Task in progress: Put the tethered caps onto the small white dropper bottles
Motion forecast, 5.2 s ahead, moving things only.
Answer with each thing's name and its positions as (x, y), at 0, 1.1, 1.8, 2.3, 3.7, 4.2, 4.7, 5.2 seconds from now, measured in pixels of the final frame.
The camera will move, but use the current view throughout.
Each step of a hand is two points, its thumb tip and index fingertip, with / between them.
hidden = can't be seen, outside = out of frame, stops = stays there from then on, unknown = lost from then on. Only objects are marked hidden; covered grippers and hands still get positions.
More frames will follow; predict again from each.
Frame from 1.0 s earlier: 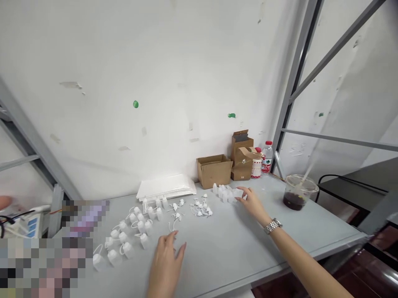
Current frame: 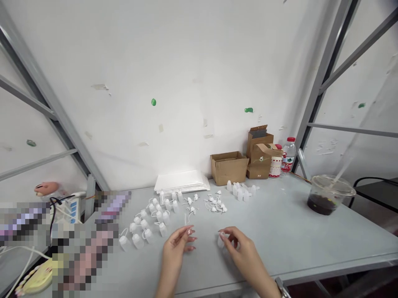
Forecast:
small white dropper bottle: (221, 240) (207, 245) (207, 249) (210, 247) (211, 243) (212, 241) (207, 242) (211, 242)
thin white tether strap: (187, 222) (199, 221) (203, 224) (204, 226) (202, 221) (202, 220) (195, 222) (196, 224)
left hand: (191, 228)/(190, 226) (204, 234)/(201, 227) (204, 232)/(211, 233) (209, 235)/(217, 239) (207, 231)/(213, 232) (209, 231)/(215, 229) (203, 228)/(208, 229) (207, 233)/(213, 230)
right hand: (222, 235)/(220, 234) (205, 251)/(203, 246) (206, 249)/(203, 255) (210, 247)/(208, 258) (211, 241)/(206, 249) (217, 236)/(210, 251) (209, 243)/(204, 247) (213, 240)/(208, 253)

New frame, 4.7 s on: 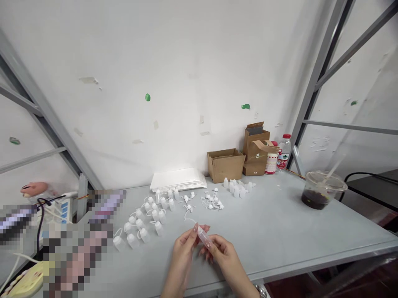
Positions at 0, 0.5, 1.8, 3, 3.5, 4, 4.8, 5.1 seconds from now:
small white dropper bottle: (204, 239) (207, 240) (215, 227) (208, 236) (208, 241) (207, 245) (208, 239) (205, 236)
thin white tether strap: (192, 220) (193, 222) (208, 210) (195, 217) (194, 221) (200, 226) (196, 218) (201, 226)
small white nozzle cap: hidden hidden (187, 204) (199, 228) (198, 232) (196, 231) stops
left hand: (199, 226)/(205, 226) (203, 230)/(209, 228) (188, 207)/(189, 206) (202, 229)/(201, 224) (200, 230)/(199, 227) (201, 233)/(199, 226) (200, 229)/(198, 223) (199, 229)/(198, 221)
right hand: (205, 240)/(201, 244) (210, 237)/(204, 250) (218, 231)/(210, 234) (206, 242)/(208, 240) (206, 244)/(207, 245) (205, 244)/(205, 249) (208, 243)/(206, 245) (210, 236)/(205, 238)

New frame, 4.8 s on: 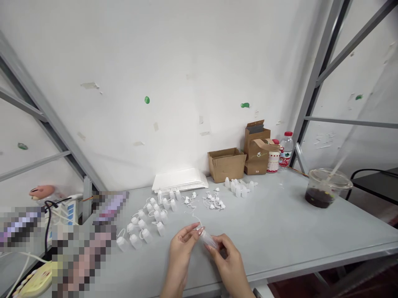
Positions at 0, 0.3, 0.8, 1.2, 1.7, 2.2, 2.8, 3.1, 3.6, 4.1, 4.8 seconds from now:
small white dropper bottle: (209, 239) (207, 236) (206, 236) (206, 239) (206, 239) (208, 241) (213, 234) (215, 232) (205, 243) stops
thin white tether strap: (197, 219) (202, 226) (200, 231) (205, 229) (204, 226) (204, 232) (205, 239) (208, 238) (188, 236) (189, 240) (189, 241)
small white nozzle cap: (200, 229) (198, 229) (197, 230) (197, 232) (197, 234) (198, 236) (206, 229) (209, 227) (197, 239) stops
left hand: (201, 229)/(200, 224) (200, 229)/(199, 222) (198, 230)/(197, 225) (198, 231)/(198, 225) (198, 230)/(196, 225) (200, 233)/(199, 227) (206, 241)/(209, 247) (208, 243)/(211, 249) (184, 228)/(183, 220) (189, 227)/(189, 223) (190, 228)/(189, 226)
right hand: (209, 243)/(208, 246) (211, 236)/(206, 238) (210, 237)/(206, 237) (210, 237)/(204, 249) (209, 241)/(208, 247) (212, 237)/(210, 253) (218, 232)/(215, 239) (221, 230)/(217, 239) (212, 240)/(211, 248) stops

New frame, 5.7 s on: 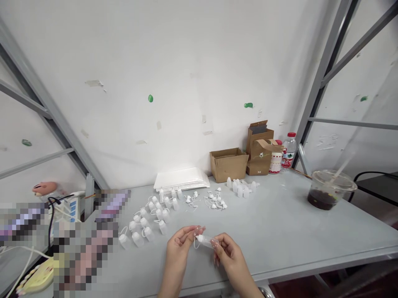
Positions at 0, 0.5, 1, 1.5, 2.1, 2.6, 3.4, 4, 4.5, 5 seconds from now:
small white dropper bottle: (206, 241) (200, 236) (156, 240) (158, 235) stops
thin white tether strap: (195, 243) (194, 239) (158, 233) (153, 234) (154, 229) hidden hidden hidden hidden hidden
small white nozzle cap: (200, 238) (196, 234) (155, 238) (157, 231) stops
small white dropper bottle: hidden hidden (246, 192) (246, 192) (246, 192) (256, 195) (241, 225) (228, 230) (230, 233) (231, 234)
left hand: (198, 229)/(199, 226) (202, 234)/(201, 232) (160, 238)/(158, 238) (163, 233)/(158, 233) (182, 247)/(176, 245) (213, 209)/(217, 202) (202, 209)/(204, 207) (216, 211)/(216, 208) (209, 211)/(212, 212) (208, 208)/(207, 209)
right hand: (214, 239)/(213, 247) (216, 236)/(209, 240) (214, 238)/(207, 240) (214, 238)/(207, 240) (214, 239)/(208, 241) (254, 196)/(253, 191) (238, 220)/(239, 222) (224, 234)/(222, 229) stops

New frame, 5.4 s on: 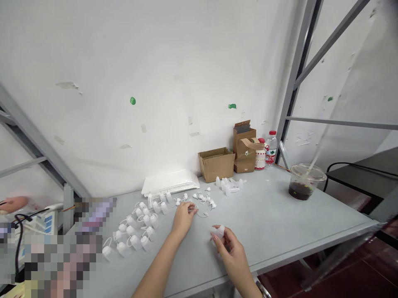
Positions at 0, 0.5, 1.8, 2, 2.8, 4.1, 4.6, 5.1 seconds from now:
small white dropper bottle: (219, 232) (218, 232) (205, 239) (206, 237) (206, 244) (205, 242) (207, 242) (205, 239)
thin white tether strap: (200, 215) (197, 214) (193, 218) (194, 219) (199, 221) (193, 221) (190, 224) (196, 220)
left hand: (195, 209)/(195, 205) (195, 204)/(193, 206) (199, 226)/(192, 217) (200, 225)/(195, 222) (205, 230)/(212, 232) (203, 229)/(208, 229) (203, 231)/(209, 231) (200, 229)/(206, 228)
right hand: (214, 235)/(213, 228) (215, 235)/(213, 227) (202, 245)/(199, 236) (203, 244)/(200, 235) (207, 245)/(201, 256) (206, 242)/(201, 245) (207, 241)/(203, 249) (209, 238)/(201, 244)

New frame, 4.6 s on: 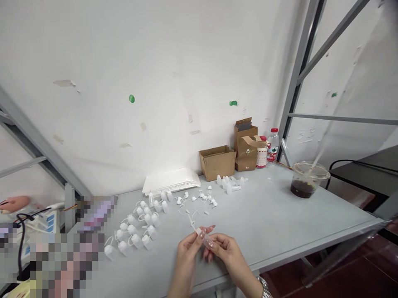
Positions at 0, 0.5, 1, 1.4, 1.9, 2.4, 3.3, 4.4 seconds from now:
small white dropper bottle: (208, 242) (207, 238) (207, 236) (208, 242) (207, 235) (223, 221) (221, 222) (208, 236)
thin white tether strap: (192, 223) (197, 219) (193, 220) (193, 222) (197, 218) (219, 203) (217, 202) (196, 218)
small white nozzle cap: hidden hidden hidden hidden hidden (186, 196) (187, 194) (197, 225)
left hand: (204, 230)/(210, 230) (201, 229)/(207, 227) (202, 230)/(205, 224) (203, 227)/(208, 225) (199, 223)/(209, 222) (202, 215)/(204, 211) (190, 202)/(195, 202) (199, 224)/(200, 222)
right hand: (208, 240)/(204, 249) (210, 237)/(203, 243) (208, 237)/(203, 237) (206, 241)/(204, 246) (212, 235)/(205, 247) (227, 224)/(218, 231) (226, 225)/(214, 227) (207, 241)/(208, 240)

